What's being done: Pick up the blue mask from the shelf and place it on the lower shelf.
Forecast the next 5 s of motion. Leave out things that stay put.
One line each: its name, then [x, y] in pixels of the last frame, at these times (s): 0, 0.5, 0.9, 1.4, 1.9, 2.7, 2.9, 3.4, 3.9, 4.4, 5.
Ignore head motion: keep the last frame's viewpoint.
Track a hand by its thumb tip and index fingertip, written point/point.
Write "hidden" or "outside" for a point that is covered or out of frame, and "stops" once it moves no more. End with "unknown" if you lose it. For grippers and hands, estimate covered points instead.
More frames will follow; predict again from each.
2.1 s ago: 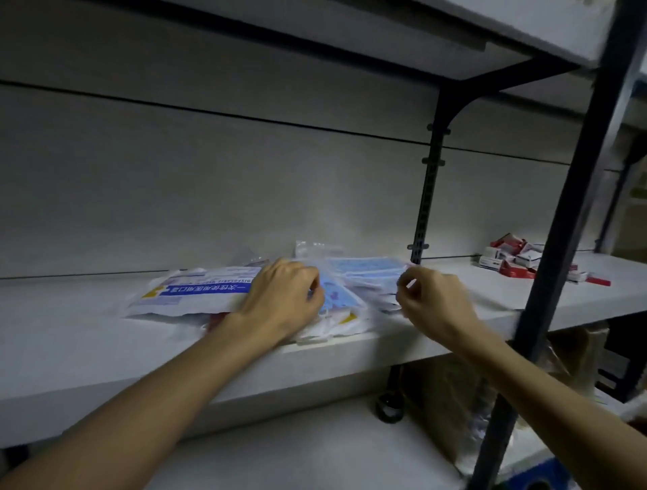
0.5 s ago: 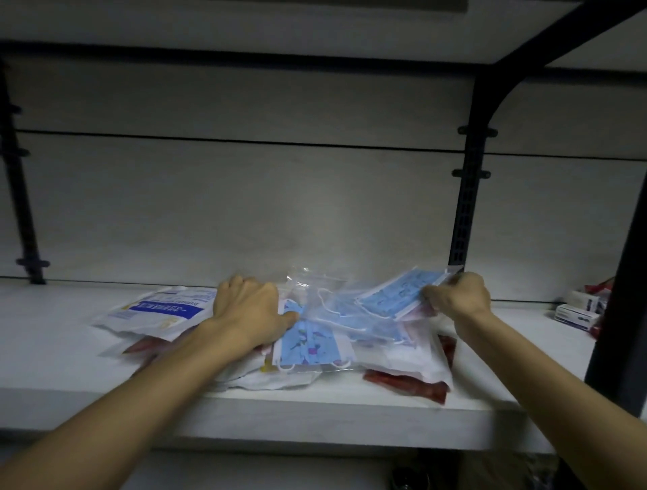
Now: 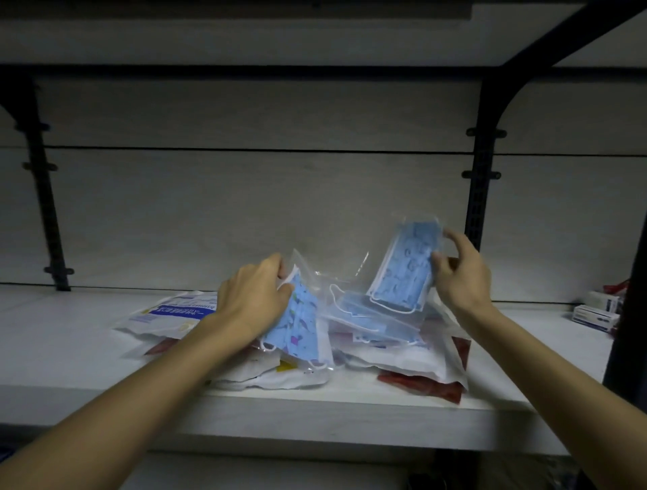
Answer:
blue mask with colorful print in clear bag: [296, 320] [254, 302] [170, 319] outside outside outside outside outside outside outside outside
blue mask with dark print in clear bag: [406, 265] [388, 248] [318, 237] [26, 268] outside outside outside outside outside outside outside
left hand: [292, 273]/[281, 269] [234, 258]/[223, 260] [136, 275]/[129, 287] outside outside outside outside outside outside outside outside
right hand: [434, 250]/[442, 228] [407, 225]/[401, 237] [345, 209]/[340, 221] [83, 228]/[88, 256] outside outside outside outside outside outside outside

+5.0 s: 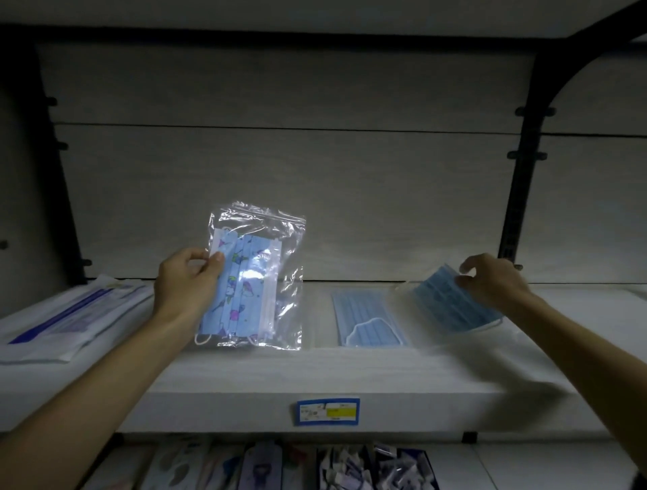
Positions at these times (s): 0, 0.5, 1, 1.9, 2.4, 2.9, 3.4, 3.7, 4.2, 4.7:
blue mask with colorful print in clear bag: [244, 286] [251, 295] [259, 315] [259, 315] [259, 315] hidden hidden hidden hidden hidden
blue mask with dark print in clear bag: [453, 300] [451, 321] [451, 321] [451, 321] [451, 321] [451, 321] hidden hidden hidden hidden
left hand: [219, 251]/[215, 256] [228, 261]/[224, 266] [239, 272]/[221, 261] [480, 397]/[472, 362] outside outside outside outside outside outside
right hand: [456, 277]/[461, 270] [378, 263]/[388, 250] [342, 271]/[353, 259] [593, 438]/[595, 389] outside outside outside outside outside outside

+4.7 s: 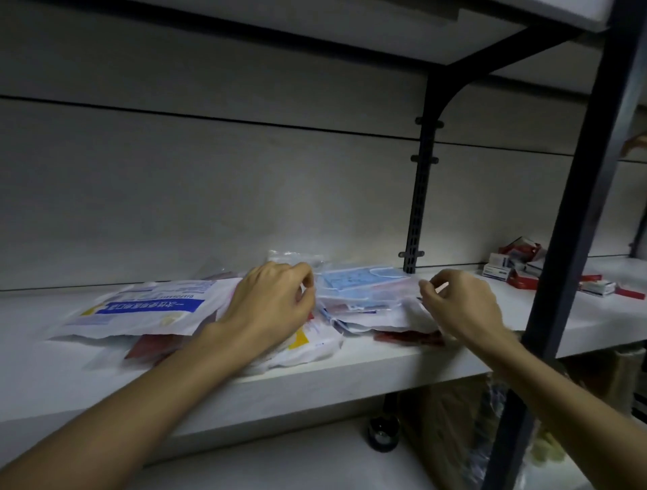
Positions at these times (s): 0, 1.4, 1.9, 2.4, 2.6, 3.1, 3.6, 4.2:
blue mask with dark print in clear bag: [362, 279] [394, 261] [406, 259] [405, 272] [402, 260] [396, 242] [326, 240] outside
plain light blue mask in clear bag: [349, 295] [349, 295] [349, 295] [355, 265] [355, 250] [329, 228] [214, 257] hidden
left hand: [314, 280]/[312, 279] [332, 265]/[330, 263] [350, 282]/[333, 269] [338, 276]/[338, 275] [343, 259]/[339, 257] [312, 249]/[310, 249] [176, 284]/[169, 294] unknown
right hand: [420, 278]/[428, 285] [438, 231]/[428, 231] [426, 246]/[434, 229] [423, 256]/[422, 233] [425, 257]/[426, 234] [419, 238]/[410, 226] [360, 219]/[350, 213] outside

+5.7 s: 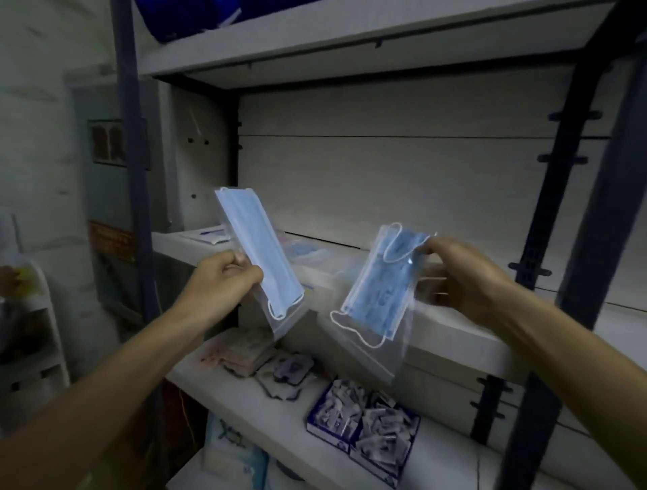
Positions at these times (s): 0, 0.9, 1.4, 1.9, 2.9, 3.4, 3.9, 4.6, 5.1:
blue mask with dark print in clear bag: [385, 283] [446, 223] [449, 238] [438, 284] stops
plain light blue mask in clear bag: [260, 251] [273, 201] [295, 198] [318, 200] [332, 233] [352, 249] [342, 252] [365, 273] [352, 265]
left hand: [259, 270]/[260, 271] [274, 216]/[275, 218] [294, 211]/[296, 213] [311, 219]/[309, 221] [320, 203]/[324, 208] [351, 225]/[350, 220] [368, 226]/[366, 221] [382, 246]/[375, 250] [353, 241]/[354, 240]
right hand: [416, 251]/[408, 254] [451, 195]/[460, 201] [435, 219]/[442, 220] [423, 256]/[427, 275] [423, 261]/[428, 284] [434, 252]/[443, 270] [438, 246]/[446, 263] [435, 248]/[442, 266] [395, 232]/[400, 237]

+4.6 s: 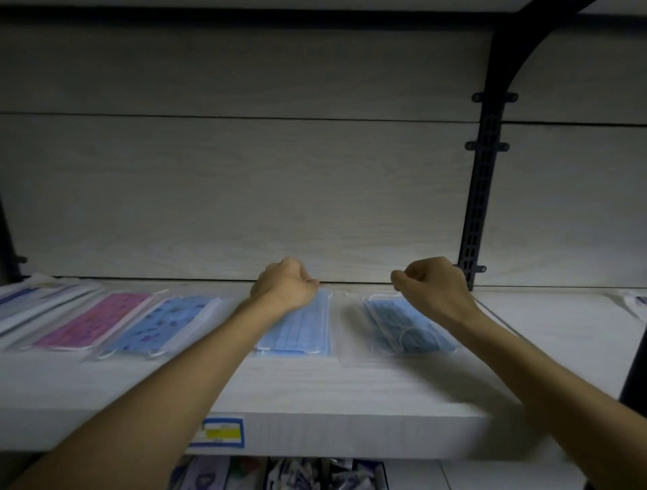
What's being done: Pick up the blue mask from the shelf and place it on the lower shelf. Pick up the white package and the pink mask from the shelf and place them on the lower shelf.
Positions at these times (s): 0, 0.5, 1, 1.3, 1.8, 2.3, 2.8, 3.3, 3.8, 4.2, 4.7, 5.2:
plain light blue mask in clear bag: [299, 325] [309, 313] stops
left hand: [317, 280]/[306, 287] [290, 296]/[289, 290] [388, 437]/[386, 424] outside outside outside outside outside outside outside outside outside
right hand: [398, 274]/[413, 297] [366, 272]/[372, 278] [494, 447]/[505, 428] outside outside outside outside outside outside outside outside outside

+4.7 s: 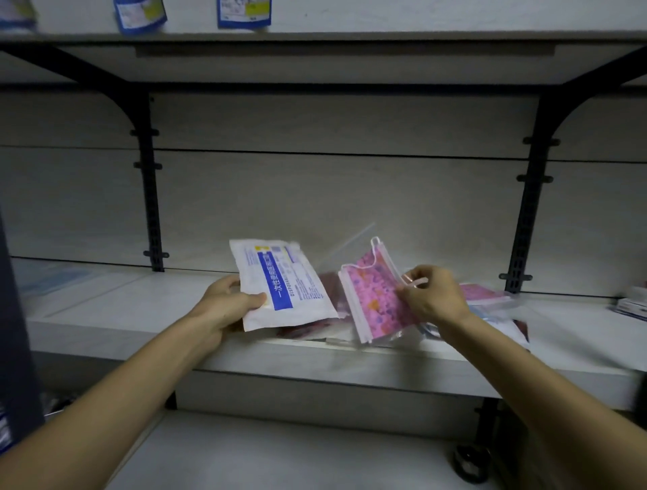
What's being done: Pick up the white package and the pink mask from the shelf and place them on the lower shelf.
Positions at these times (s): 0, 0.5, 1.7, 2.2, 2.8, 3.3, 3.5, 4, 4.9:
white mask package with blue stripe: [282, 283] [213, 275] outside outside outside outside outside outside outside
pink patterned mask in clear bag: [376, 294] [331, 273] outside outside outside outside outside outside outside
left hand: [266, 296]/[256, 280] [186, 299]/[175, 276] outside outside outside outside outside outside outside
right hand: [397, 286]/[399, 287] [354, 271]/[360, 273] outside outside outside outside outside outside outside

